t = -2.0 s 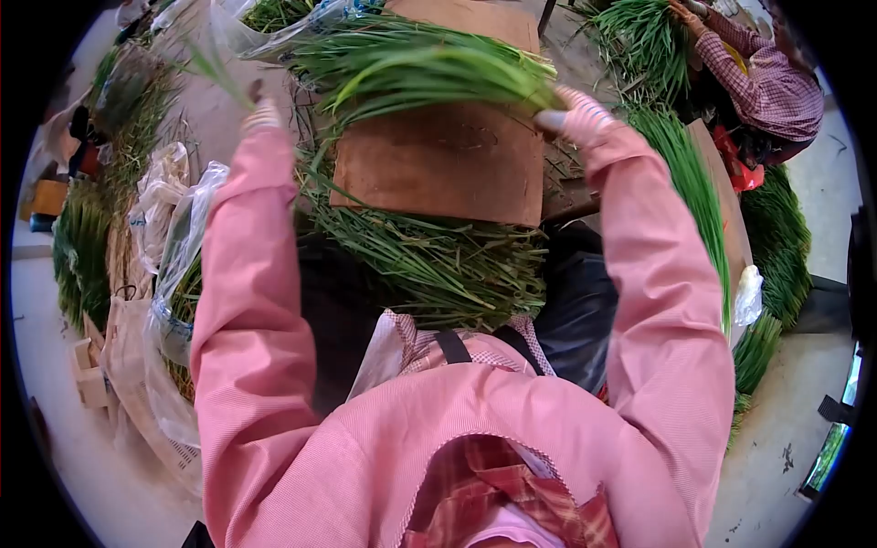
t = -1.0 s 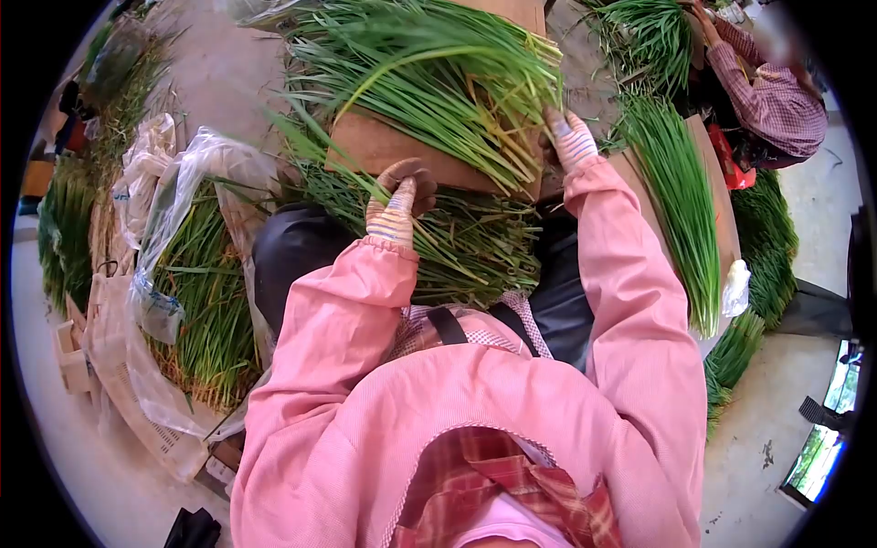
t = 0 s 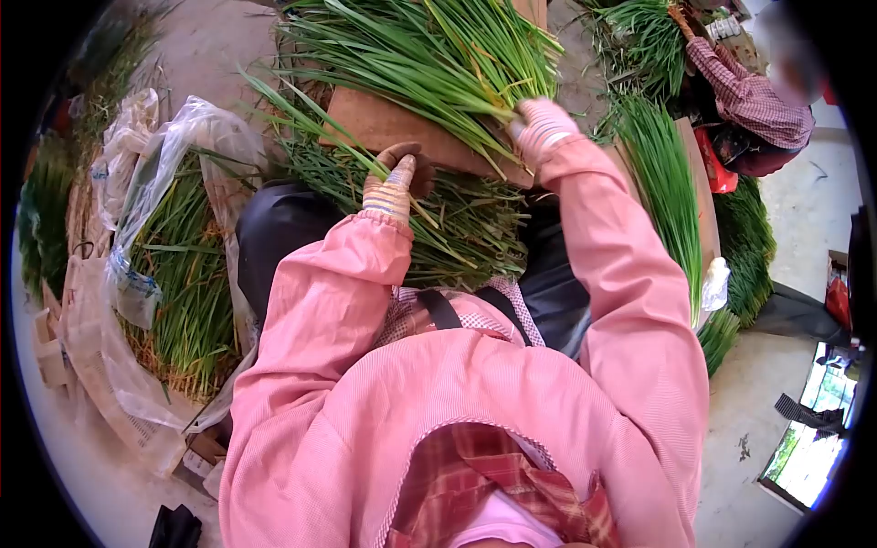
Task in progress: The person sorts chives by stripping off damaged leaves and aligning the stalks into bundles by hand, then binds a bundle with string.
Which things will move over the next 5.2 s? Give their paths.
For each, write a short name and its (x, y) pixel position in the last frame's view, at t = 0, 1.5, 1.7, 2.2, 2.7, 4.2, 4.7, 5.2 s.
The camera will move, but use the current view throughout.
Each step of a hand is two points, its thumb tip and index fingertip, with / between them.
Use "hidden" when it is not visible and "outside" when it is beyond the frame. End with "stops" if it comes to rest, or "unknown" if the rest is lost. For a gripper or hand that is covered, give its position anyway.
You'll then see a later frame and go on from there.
bunch of cleaned chives: (340, 140) (308, 133) (342, 131) (337, 143) (379, 147) (297, 139) (387, 124) (373, 123)
left hand: (410, 158)/(412, 148) (381, 133)/(386, 135) (387, 138)/(392, 136) (389, 143)/(394, 144) (435, 172)/(434, 177) (371, 130)/(375, 130) (427, 146)/(419, 162) (425, 150)/(414, 165)
right hand: (512, 123)/(520, 114) (507, 156)/(513, 141) (518, 122)/(527, 113) (496, 146)/(506, 141) (470, 201)/(471, 201) (529, 166)/(525, 172) (481, 260)/(475, 237) (440, 174)/(436, 169)

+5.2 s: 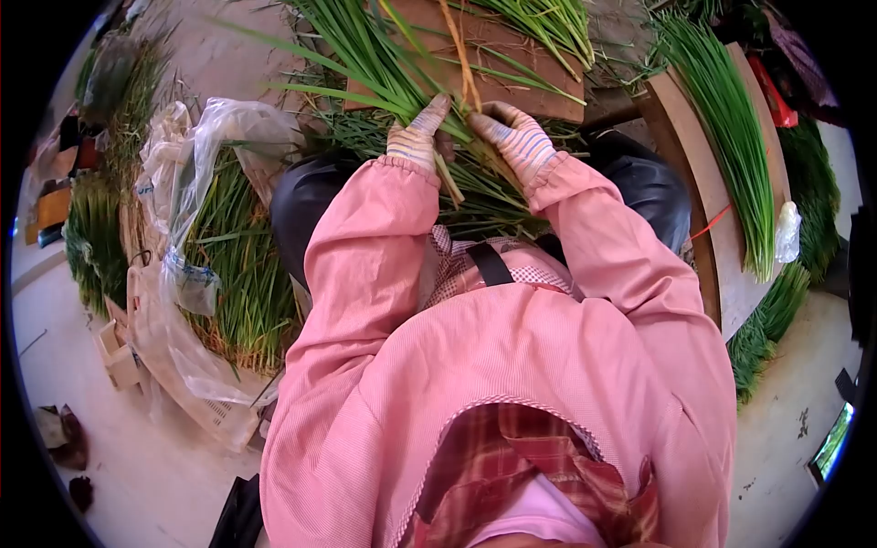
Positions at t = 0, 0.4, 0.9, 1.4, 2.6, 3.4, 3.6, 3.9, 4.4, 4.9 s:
bunch of cleaned chives: (386, 79) (354, 92) (336, 92) (365, 89) (301, 107) (323, 142) (376, 136) (396, 138) (385, 135) (379, 132)
left hand: (446, 96)/(441, 113) (401, 88)/(403, 104) (374, 78)/(377, 99) (426, 101)/(423, 113) (351, 84)/(356, 101) (394, 133)/(391, 132) (463, 144)/(457, 136) (480, 157)/(469, 147) (474, 172)/(450, 160) (473, 179)/(449, 166)
right hand: (470, 118)/(467, 114) (509, 80)/(502, 81) (559, 170)/(567, 139) (471, 122)/(470, 112) (586, 197)/(594, 152) (562, 77)/(555, 65) (521, 111)/(518, 111) (486, 185)/(484, 148) (462, 135)/(451, 86) (466, 146)/(438, 101)

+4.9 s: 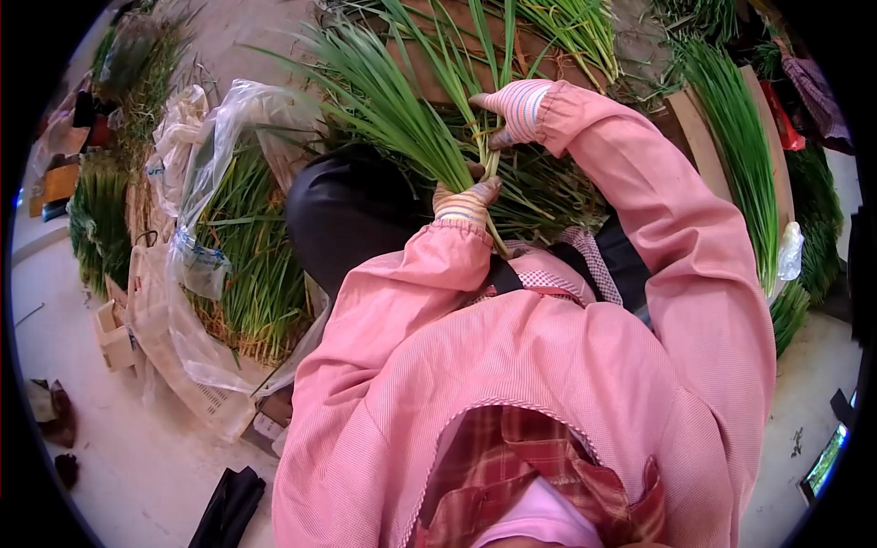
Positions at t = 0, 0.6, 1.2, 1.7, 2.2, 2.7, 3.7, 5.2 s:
bunch of cleaned chives: (411, 126) (409, 133) (412, 126) (413, 127) (416, 132) (467, 109) (316, 69) (448, 91)
left hand: (499, 180)/(476, 166) (495, 172)/(475, 167) (498, 176)/(483, 168) (494, 159)/(475, 155) (479, 147)/(482, 154) (521, 162)/(533, 162) (405, 90)/(417, 66) (507, 128)/(502, 141)
right hand: (496, 147)/(471, 101) (496, 141)/(480, 113) (498, 145)/(472, 116) (501, 157)/(504, 150) (519, 166)/(507, 157) (534, 219)/(534, 203) (509, 160)/(503, 142) (524, 204)/(528, 191)

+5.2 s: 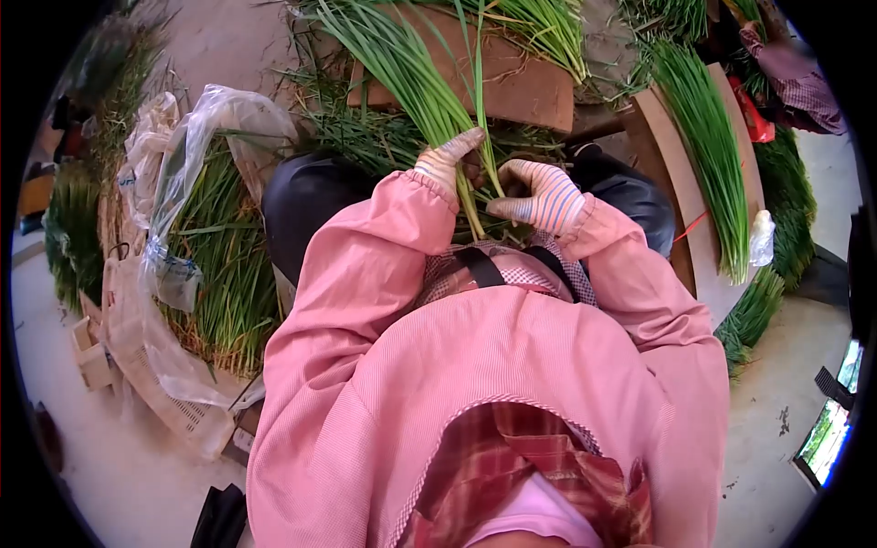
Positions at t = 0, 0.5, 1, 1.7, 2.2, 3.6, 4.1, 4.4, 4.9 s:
bunch of cleaned chives: (418, 93) (374, 92) (383, 82) (303, 77) (295, 87) (393, 88) (368, 98) (256, 118) (346, 79)
left hand: (476, 128)/(470, 141) (443, 102)/(438, 117) (434, 93)/(441, 105) (360, 68)/(361, 61) (398, 85)/(395, 82) (463, 119)/(463, 122) (435, 112)/(432, 120) (304, 74)/(304, 85) (395, 84)/(385, 79)
right hand: (493, 202)/(497, 189) (486, 141)/(486, 142) (490, 147)/(484, 139) (565, 70)/(577, 64) (586, 59)/(590, 51) (505, 166)/(496, 161) (481, 150)/(481, 144) (549, 228)/(557, 210) (565, 46)/(572, 43)

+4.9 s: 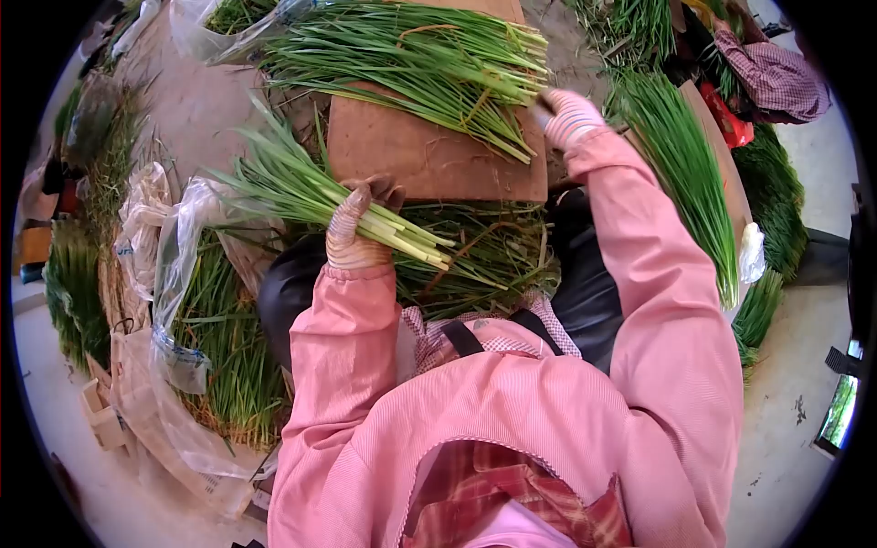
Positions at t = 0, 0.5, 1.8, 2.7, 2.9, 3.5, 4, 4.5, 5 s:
bunch of cleaned chives: (315, 192) (329, 202) (313, 195) (331, 198) (334, 193) (369, 188) (345, 189) (374, 187) (333, 196)
left hand: (362, 193)/(353, 185) (385, 203)/(386, 200) (418, 215)/(403, 207) (402, 220)/(388, 192) (414, 220)/(400, 192) (439, 211)/(434, 213) (413, 206)/(406, 214) (425, 210)/(423, 212) (386, 192)/(382, 202)
right hand: (531, 109)/(538, 102) (588, 135)/(584, 134) (451, 226)/(452, 223) (522, 146)/(530, 136) (523, 136)/(528, 123) (502, 215)/(498, 204) (473, 239)/(477, 234) (447, 229)/(447, 221) (452, 205)/(449, 195)

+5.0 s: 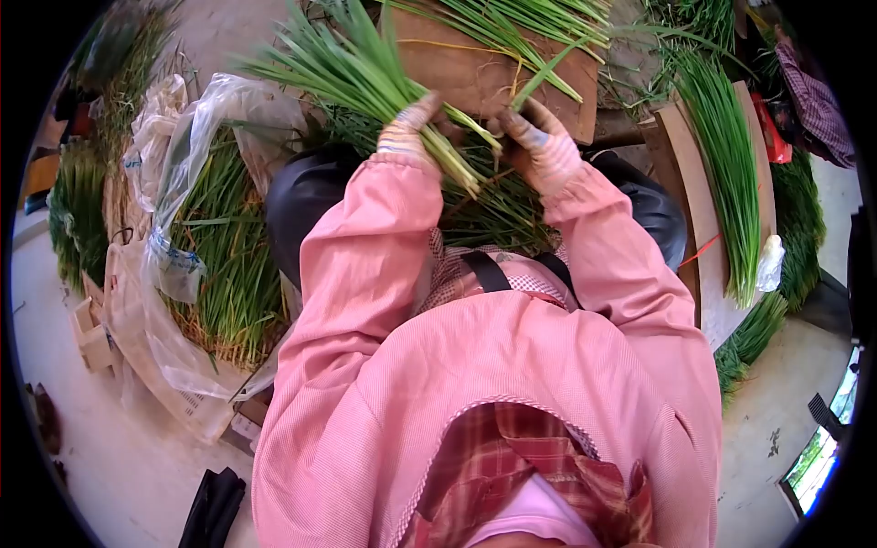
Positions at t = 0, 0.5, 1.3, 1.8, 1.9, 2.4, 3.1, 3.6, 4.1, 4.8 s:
bunch of cleaned chives: (377, 89) (412, 79) (405, 76) (329, 97) (340, 96) (298, 101) (420, 125) (439, 122) (360, 74) (417, 119)
left hand: (437, 94)/(429, 104) (464, 103)/(462, 113) (477, 128)/(464, 120) (388, 92)/(375, 72) (392, 97)/(378, 76) (382, 94)/(373, 78) (488, 158)/(482, 155) (490, 154)/(487, 151) (421, 94)/(406, 81) (470, 163)/(457, 143)
right hand: (508, 116)/(504, 108) (522, 149)/(510, 156) (497, 145)/(493, 146) (569, 102)/(574, 84) (567, 98)/(574, 86) (580, 114)/(581, 122) (520, 200)/(517, 198) (510, 176)/(505, 170) (540, 176)/(550, 167) (500, 189)/(497, 173)

